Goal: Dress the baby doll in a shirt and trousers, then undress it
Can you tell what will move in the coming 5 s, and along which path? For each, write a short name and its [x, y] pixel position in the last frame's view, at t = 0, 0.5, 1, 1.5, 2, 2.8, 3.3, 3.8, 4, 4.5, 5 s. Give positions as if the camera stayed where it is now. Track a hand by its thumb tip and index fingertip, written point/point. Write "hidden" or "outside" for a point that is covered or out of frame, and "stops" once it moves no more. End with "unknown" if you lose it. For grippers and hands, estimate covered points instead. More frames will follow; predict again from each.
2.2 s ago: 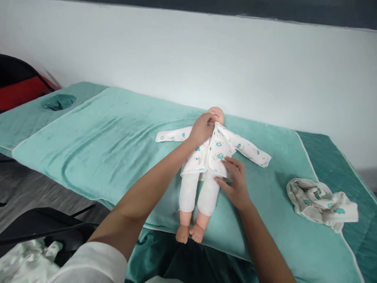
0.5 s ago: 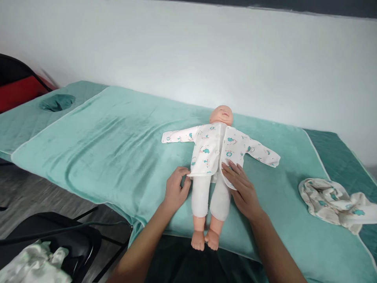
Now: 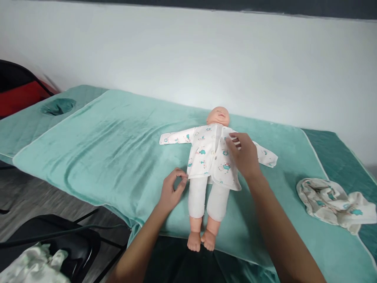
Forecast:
baby doll: [211, 170] [211, 170] [211, 170] [213, 170] [219, 160] stops
white printed baby shirt: [214, 153] [213, 152] [214, 153] [217, 151] [222, 144] stops
left hand: [185, 178]/[187, 180] [185, 173]/[185, 180] [185, 161]/[187, 160] [200, 142]/[207, 145] [203, 132]/[212, 135] [172, 126]/[174, 123] [166, 122]/[173, 123] [171, 137]/[169, 128] [181, 158]/[183, 149] [196, 167]/[197, 168] [194, 170]/[194, 164]
right hand: [227, 145]/[227, 140] [220, 124]/[223, 127] [222, 158]/[222, 142] [241, 152]/[235, 151] [247, 141]/[238, 140] [269, 143]/[269, 139] [274, 144]/[272, 138] [284, 155]/[294, 152] [252, 173]/[261, 163] [241, 178]/[247, 166] [246, 188]/[249, 176]

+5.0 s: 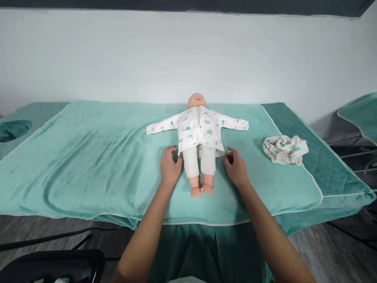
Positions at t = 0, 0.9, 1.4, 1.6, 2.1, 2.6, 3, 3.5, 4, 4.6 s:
white printed baby trousers: [285, 149] [285, 149] [285, 149] [285, 149] [285, 149] [285, 149] [285, 149] [293, 148] [279, 160] [179, 173]
left hand: [180, 155]/[178, 149] [172, 138]/[166, 135] [182, 138]/[179, 132] [181, 138]/[181, 133] [180, 138]/[184, 135] [178, 144]/[176, 133] [179, 149]/[177, 134] [184, 154]/[191, 147] [189, 147]/[193, 140] [178, 61]/[150, 86]
right hand: [225, 156]/[226, 147] [223, 136]/[224, 132] [222, 141]/[219, 136] [223, 142]/[218, 139] [221, 144]/[220, 138] [221, 145]/[221, 143] [223, 147]/[222, 148] [276, 154]/[286, 151] [278, 138]/[279, 126] unknown

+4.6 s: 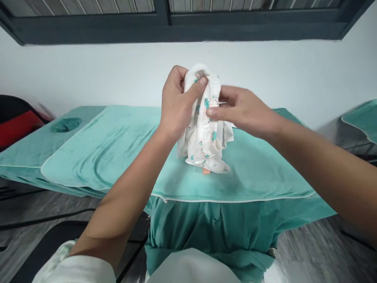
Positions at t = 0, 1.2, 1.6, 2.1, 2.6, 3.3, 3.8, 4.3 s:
white printed baby trousers: [204, 122] [218, 136] [216, 137] [215, 137] [211, 164] [208, 173] [214, 163] [212, 153]
left hand: [207, 76]/[193, 86] [227, 123]/[223, 119] [221, 134]/[223, 130] [216, 133]/[219, 129] [219, 149]/[218, 151] [220, 162]/[220, 164] [223, 155]/[221, 154] [216, 144]/[216, 138]
right hand: [204, 115]/[210, 107] [222, 100]/[218, 111] [225, 106]/[220, 108] [221, 113]/[214, 116] [215, 159]/[212, 157] [220, 167]/[217, 165] unknown

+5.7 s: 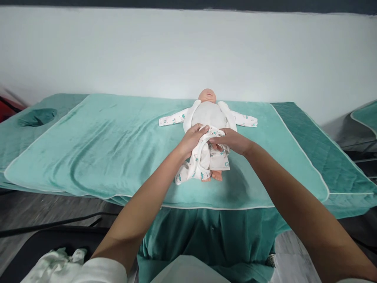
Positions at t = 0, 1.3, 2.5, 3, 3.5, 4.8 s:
white printed baby trousers: [204, 155] [203, 154] [210, 161] [215, 173] [210, 180] [202, 157]
left hand: [212, 126]/[206, 132] [208, 128]/[203, 134] [212, 149]/[211, 150] [211, 172]/[206, 178] [197, 183]/[196, 184] [189, 138]/[192, 136]
right hand: [208, 143]/[213, 148] [203, 151]/[202, 146] [206, 150]/[208, 147] [209, 157]/[207, 157] [208, 161]/[210, 164] [205, 150]/[207, 150]

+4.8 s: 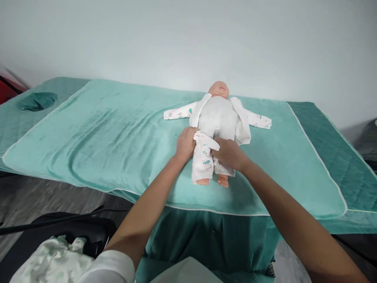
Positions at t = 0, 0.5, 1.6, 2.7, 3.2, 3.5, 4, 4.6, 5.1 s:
white printed baby trousers: [209, 157] [213, 156] [213, 153] [213, 153] [213, 153] [213, 153] [214, 151] stops
left hand: [196, 136]/[199, 134] [193, 139]/[198, 137] [193, 113]/[193, 113] [172, 122]/[168, 120] [173, 126]/[176, 123] [192, 136]/[192, 140] [190, 133]/[192, 136] [198, 130]/[197, 135] [199, 144]/[198, 137]
right hand: [213, 150]/[215, 151] [218, 145]/[222, 143] [243, 125]/[244, 128] [258, 129]/[265, 126] [259, 135]/[262, 126] [235, 137]/[232, 139] [237, 134]/[236, 140] [233, 136]/[238, 140] [236, 133]/[236, 138]

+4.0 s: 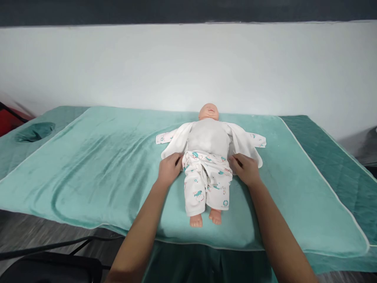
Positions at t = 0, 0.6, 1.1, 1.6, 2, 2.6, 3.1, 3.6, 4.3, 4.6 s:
white printed baby trousers: [207, 179] [206, 181] [208, 181] [208, 182] [209, 176] [209, 176] [208, 175] [208, 173] [207, 168] [208, 166]
left hand: [182, 158]/[184, 161] [189, 157]/[189, 161] [190, 172]/[190, 163] [191, 173]/[189, 169] [191, 166]/[187, 162] [190, 153]/[186, 153] [190, 148]/[193, 147] [194, 143]/[192, 144] [197, 139]/[196, 139] [196, 128]/[193, 130]
right hand: [231, 158]/[231, 164] [226, 163]/[231, 165] [228, 158]/[230, 161] [226, 169]/[227, 168] [230, 161]/[231, 160] [230, 153]/[232, 155] [230, 155]/[229, 152] [221, 152]/[227, 152] [222, 136]/[223, 138] [219, 128]/[222, 132]

